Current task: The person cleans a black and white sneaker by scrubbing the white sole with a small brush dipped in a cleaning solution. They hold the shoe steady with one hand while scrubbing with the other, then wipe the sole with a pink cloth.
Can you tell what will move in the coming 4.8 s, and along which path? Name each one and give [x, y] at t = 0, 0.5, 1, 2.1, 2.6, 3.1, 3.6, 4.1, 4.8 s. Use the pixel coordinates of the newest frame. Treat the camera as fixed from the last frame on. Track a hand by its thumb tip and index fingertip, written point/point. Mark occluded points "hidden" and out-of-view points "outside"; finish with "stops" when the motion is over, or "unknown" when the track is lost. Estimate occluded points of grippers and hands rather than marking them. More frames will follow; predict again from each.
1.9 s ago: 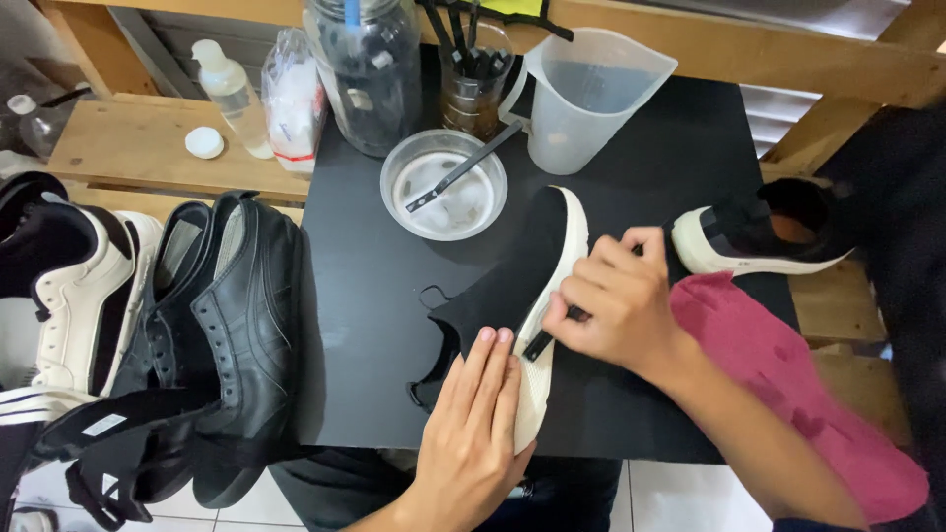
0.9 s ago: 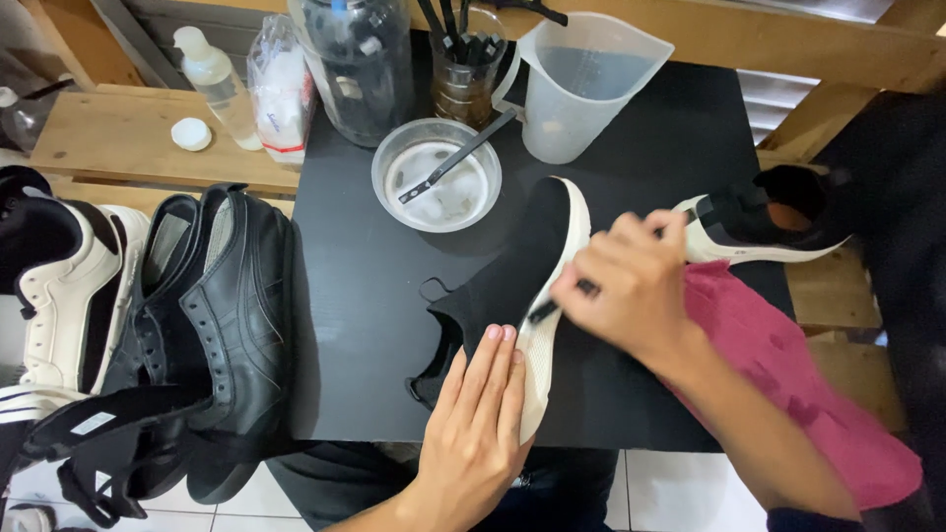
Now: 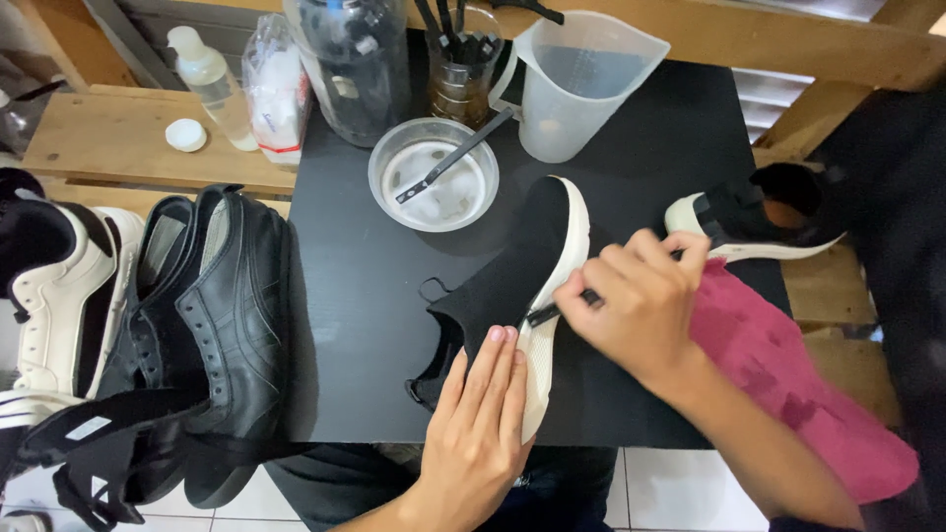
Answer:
small black brush: [615, 285] [653, 262] [665, 243] [602, 298] [595, 299] [599, 292] [612, 286] [612, 285] [644, 254]
right hand: [588, 263]/[599, 295] [622, 243]/[625, 275] [640, 223]/[645, 252] [578, 278]/[590, 311] [573, 279]/[589, 313] [574, 276]/[581, 307] [588, 264]/[603, 303] [590, 263]/[605, 299] [614, 235]/[624, 267]

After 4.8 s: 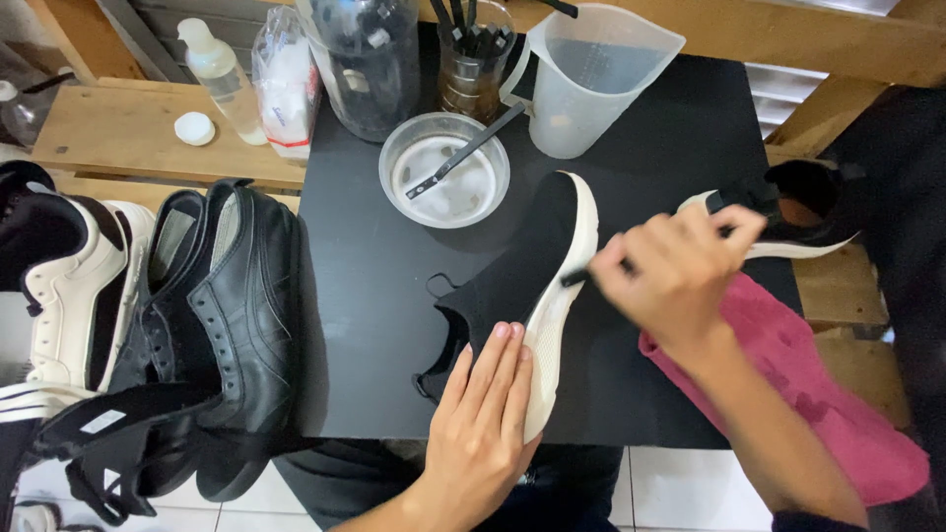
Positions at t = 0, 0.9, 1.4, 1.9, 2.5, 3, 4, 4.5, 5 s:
small black brush: [659, 253] [627, 275] [621, 283] [619, 273] [643, 202] [642, 154] [654, 252] [653, 247] [661, 250]
right hand: [629, 233]/[639, 266] [607, 257]/[620, 291] [598, 267]/[613, 301] [598, 256]/[612, 288] [621, 178]/[642, 216] [628, 134]/[638, 173] [632, 236]/[632, 270] stops

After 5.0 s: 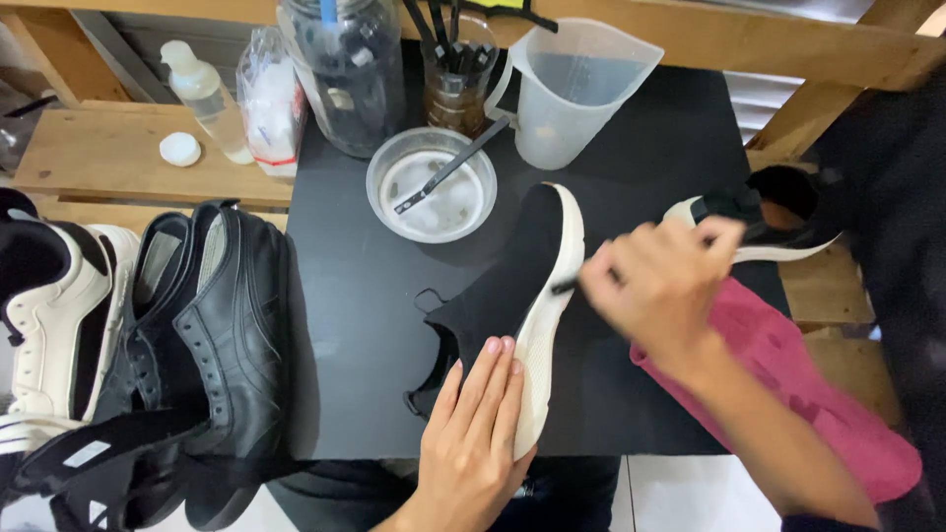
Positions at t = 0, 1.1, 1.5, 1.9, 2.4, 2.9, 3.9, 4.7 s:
black sneaker with white sole: [507, 307] [503, 304] [498, 304] [496, 304] [496, 307] [501, 308] [493, 308] [484, 308]
small black brush: [647, 260] [623, 294] [603, 304] [613, 286] [607, 293] [603, 305] [597, 306] [615, 245]
left hand: [521, 413]/[519, 366] [516, 413]/[512, 360] [517, 408]/[505, 357] [516, 408]/[503, 358] [517, 411]/[504, 360] [520, 415]/[508, 361] [517, 414]/[501, 359] [512, 411]/[490, 359]
right hand: [620, 242]/[625, 278] [589, 275]/[600, 313] [578, 280]/[598, 319] [596, 262]/[610, 300] [583, 271]/[599, 308] [580, 280]/[595, 316] [575, 279]/[595, 317] [595, 225]/[607, 258]

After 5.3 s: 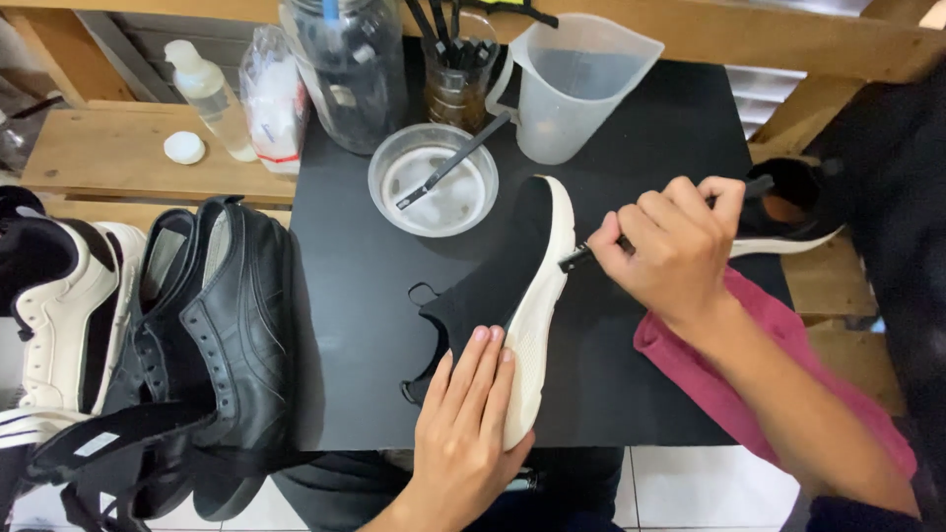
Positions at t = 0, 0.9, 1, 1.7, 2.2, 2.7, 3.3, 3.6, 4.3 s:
small black brush: [665, 225] [621, 266] [638, 232] [611, 244] [603, 263] [600, 266] [618, 253] [629, 240] [586, 292]
right hand: [626, 207]/[640, 244] [562, 261]/[587, 290] [588, 226]/[616, 255] [574, 240]/[587, 276] [556, 265]/[577, 283] [546, 269]/[590, 276] [580, 250]/[598, 267] [590, 236]/[615, 261] [561, 273]/[582, 301]

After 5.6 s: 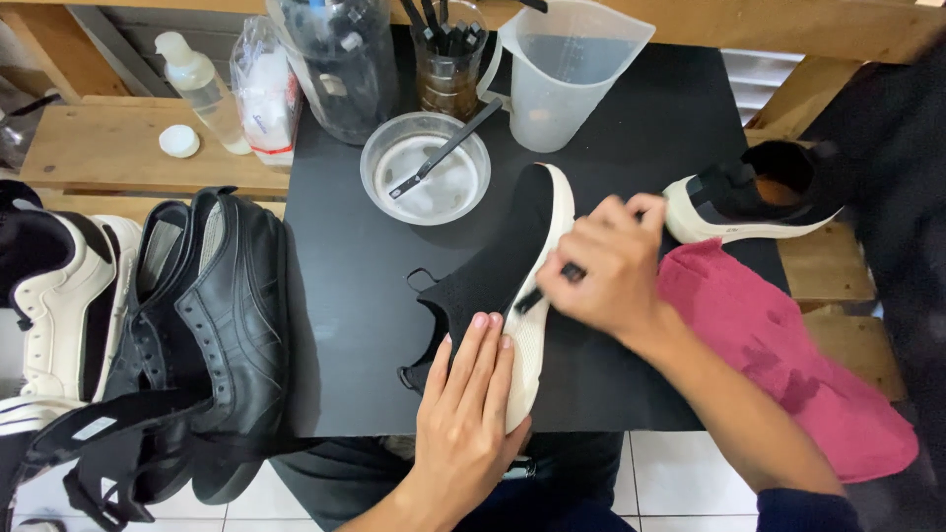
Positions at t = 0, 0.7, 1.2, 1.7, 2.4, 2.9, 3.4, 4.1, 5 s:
small black brush: [585, 262] [587, 263] [589, 260] [598, 253] [601, 252] [576, 267] [594, 257] [587, 295] [628, 249]
left hand: [520, 398]/[510, 341] [519, 394]/[511, 339] [519, 393]/[510, 341] [520, 394]/[510, 338] [516, 391]/[509, 339] [519, 392]/[505, 337] [519, 395]/[505, 336] [515, 390]/[497, 336] [505, 387]/[485, 332]
right hand: [561, 244]/[574, 270] [563, 250]/[573, 274] [567, 248]/[576, 270] [574, 239]/[585, 264] [562, 247]/[582, 275] [544, 255]/[566, 277] [557, 251]/[574, 279] [567, 273]/[587, 308] [634, 233]/[625, 254]

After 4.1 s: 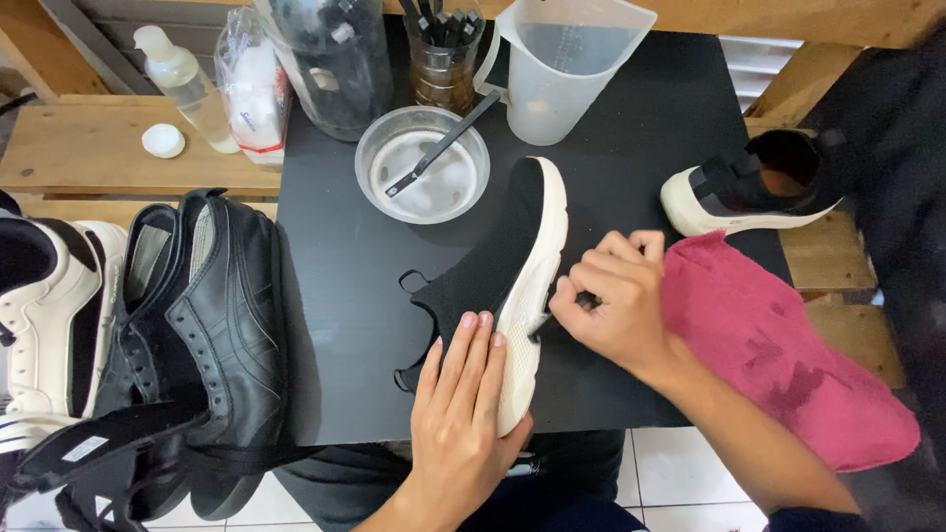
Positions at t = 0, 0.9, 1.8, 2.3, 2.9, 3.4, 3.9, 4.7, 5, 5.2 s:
black sneaker with white sole: [492, 284] [487, 284] [498, 329] [473, 331] [474, 331] [484, 330] [457, 331] [469, 332] [474, 328] [483, 326]
small black brush: [593, 294] [633, 246] [626, 225] [570, 436] [667, 351] [616, 430] [557, 298] [491, 151] [486, 117] [466, 133]
pink cloth: [778, 349] [778, 349] [626, 331] [589, 300] [584, 354] [550, 418] [769, 339] [644, 325] stops
left hand: [521, 393]/[502, 339] [510, 390]/[489, 335] [508, 454]/[494, 426] [509, 445]/[481, 435] [494, 438]/[435, 439] [490, 455]/[436, 433] [475, 451]/[437, 389] [483, 455]/[414, 370] [491, 445]/[403, 364] [506, 444]/[419, 363]
right hand: [571, 271]/[593, 307] [640, 229]/[631, 250] [583, 219]/[616, 255] [517, 398]/[513, 350] [618, 313]/[601, 325] [565, 432]/[568, 462] [782, 333]/[766, 308] [478, 163]/[458, 164] [487, 118]/[468, 99] [484, 141]/[466, 124]

